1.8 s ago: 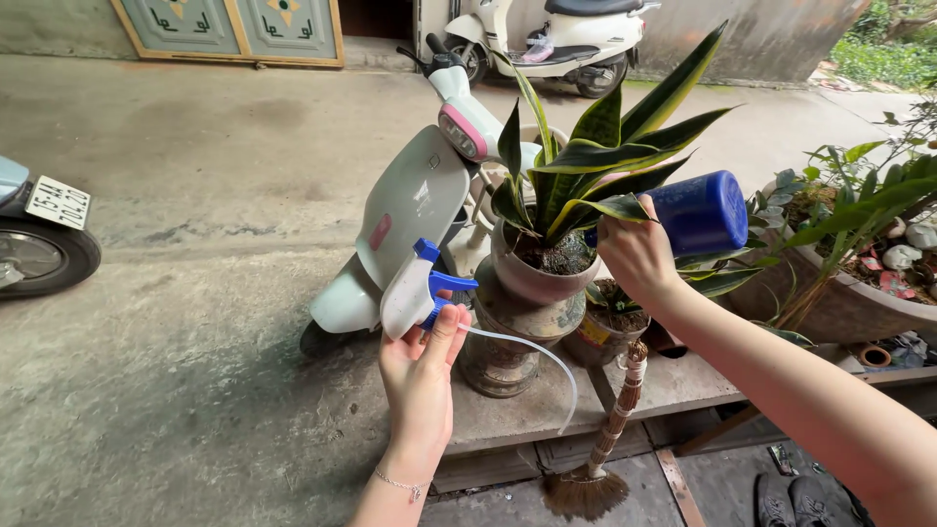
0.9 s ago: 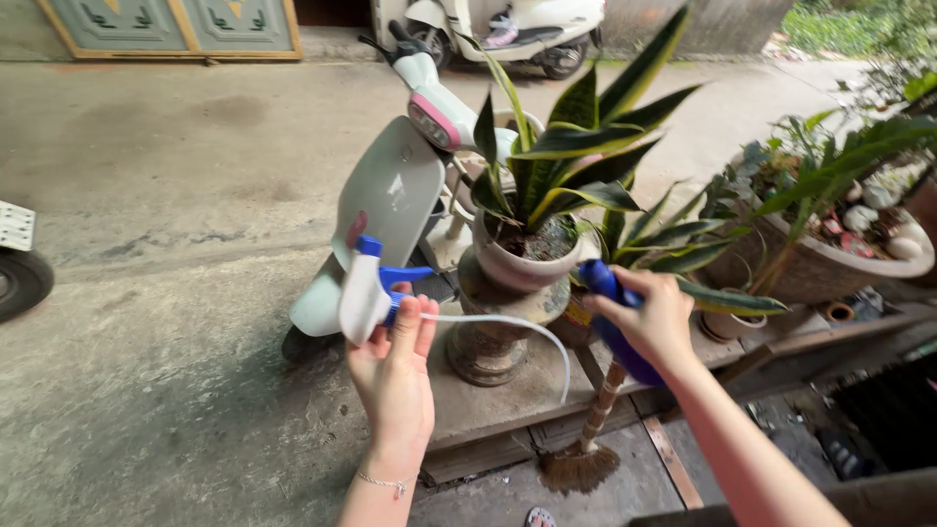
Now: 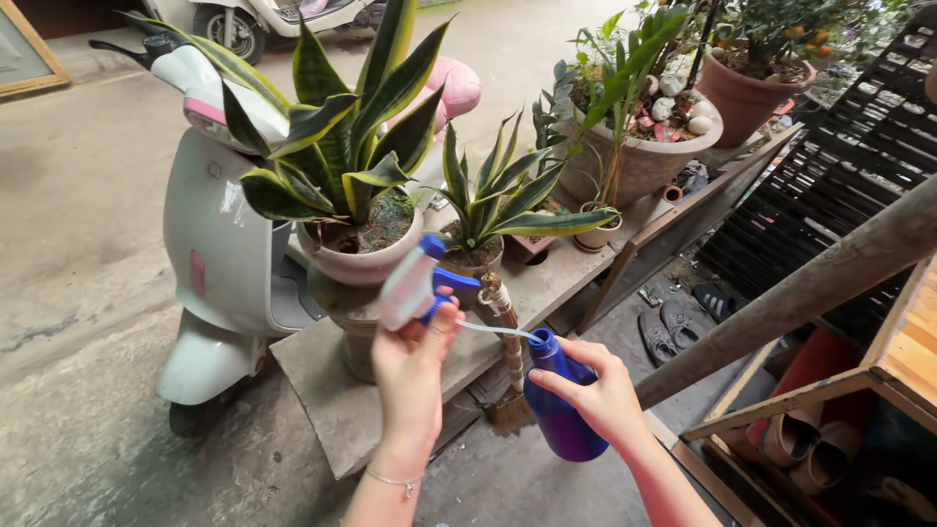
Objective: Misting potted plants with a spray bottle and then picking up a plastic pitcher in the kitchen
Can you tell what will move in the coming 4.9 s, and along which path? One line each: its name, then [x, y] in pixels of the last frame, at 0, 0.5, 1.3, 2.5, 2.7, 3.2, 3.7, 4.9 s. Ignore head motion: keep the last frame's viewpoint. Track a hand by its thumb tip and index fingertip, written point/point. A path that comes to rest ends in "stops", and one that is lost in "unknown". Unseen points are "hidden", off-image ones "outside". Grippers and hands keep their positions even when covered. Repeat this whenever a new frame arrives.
blue plastic spray bottle: [565, 403] [518, 409] [513, 430] [553, 429] [552, 419] [566, 436] [653, 403] outside
white and blue trigger spray head with tube: [413, 284] [472, 317] [482, 319] [557, 330] [555, 299] [569, 323] [702, 345] outside
left hand: [449, 308]/[433, 291] [498, 341]/[475, 332] [485, 368]/[476, 320] [566, 386]/[570, 349] [557, 352]/[546, 299] [568, 382]/[573, 342] [711, 387]/[678, 351] outside
right hand: [534, 377]/[542, 342] [480, 391]/[489, 346] [483, 399]/[484, 386] [548, 405]/[536, 370] [548, 381]/[532, 364] [573, 403]/[537, 357] [730, 420]/[714, 371] unknown

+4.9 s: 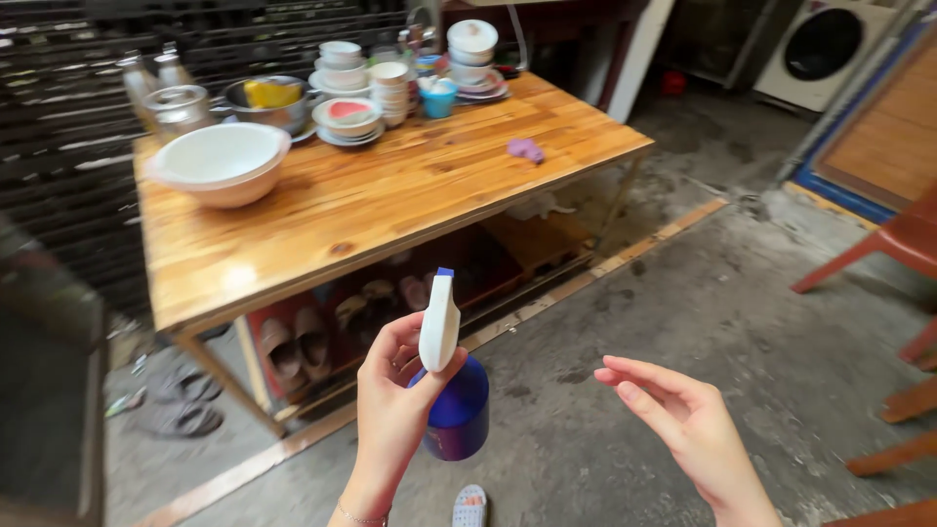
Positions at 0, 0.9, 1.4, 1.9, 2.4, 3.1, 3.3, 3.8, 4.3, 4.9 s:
blue plastic spray bottle: [455, 405] [620, 169] [667, 130] [684, 88] [697, 65] [660, 21] [639, 11] [595, 3] outside outside
white and blue trigger spray head with tube: [439, 322] [629, 106] [676, 79] [692, 44] [704, 28] outside outside outside outside outside
left hand: [462, 356]/[437, 321] [623, 152]/[609, 137] [662, 122]/[644, 113] [681, 78]/[667, 71] [695, 58]/[682, 53] [655, 17]/[642, 11] [635, 7]/[623, 1] outside outside outside
right hand: [623, 390]/[604, 365] [794, 202]/[786, 198] [798, 141]/[789, 141] [768, 105]/[760, 107] [765, 79]/[758, 81] [690, 6]/[683, 9] [673, 0]/[666, 3] [617, 3]/[610, 6] [561, 8]/outside outside

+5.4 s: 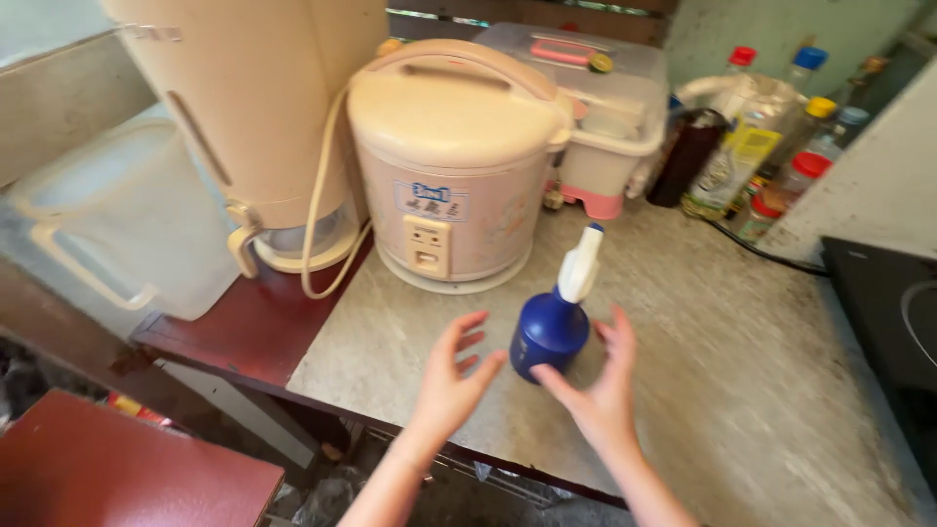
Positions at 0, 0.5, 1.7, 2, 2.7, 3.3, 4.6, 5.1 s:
translucent plastic pitcher: [129, 222] [129, 222] [191, 477] outside outside outside hidden outside
left hand: [505, 356]/[486, 314] [152, 263]/[43, 269] [160, 513]/[115, 524] outside outside outside unknown
right hand: [536, 370]/[618, 312] [430, 248]/[421, 238] [467, 379]/[454, 367] [606, 477]/[586, 465] outside unknown

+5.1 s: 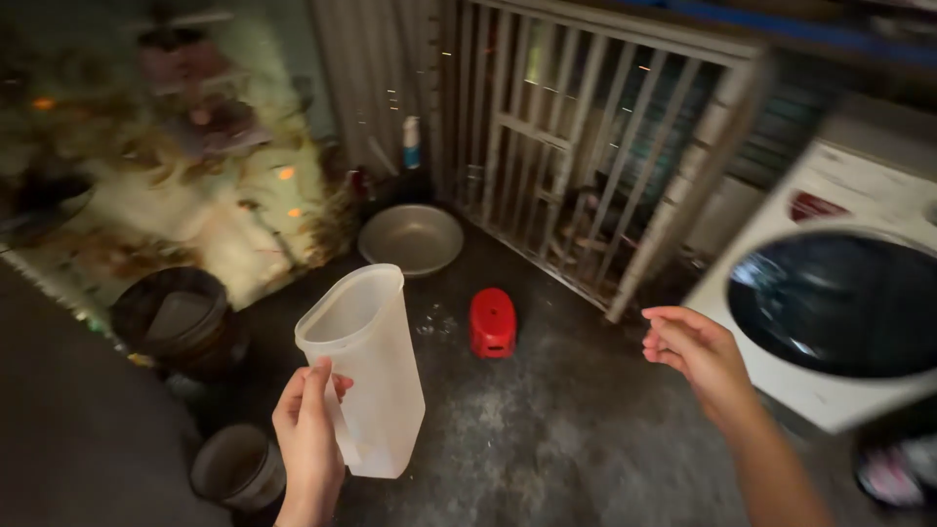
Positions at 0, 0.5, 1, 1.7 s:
translucent plastic pitcher: [366, 370] [341, 239] [352, 184] [366, 194]
left hand: [323, 361]/[340, 395] [289, 223]/[314, 253] [336, 164]/[335, 183] [360, 187]/[362, 198]
right hand: [657, 323]/[644, 317] [504, 176]/[495, 181] [470, 156]/[466, 162] [393, 170]/[394, 178]

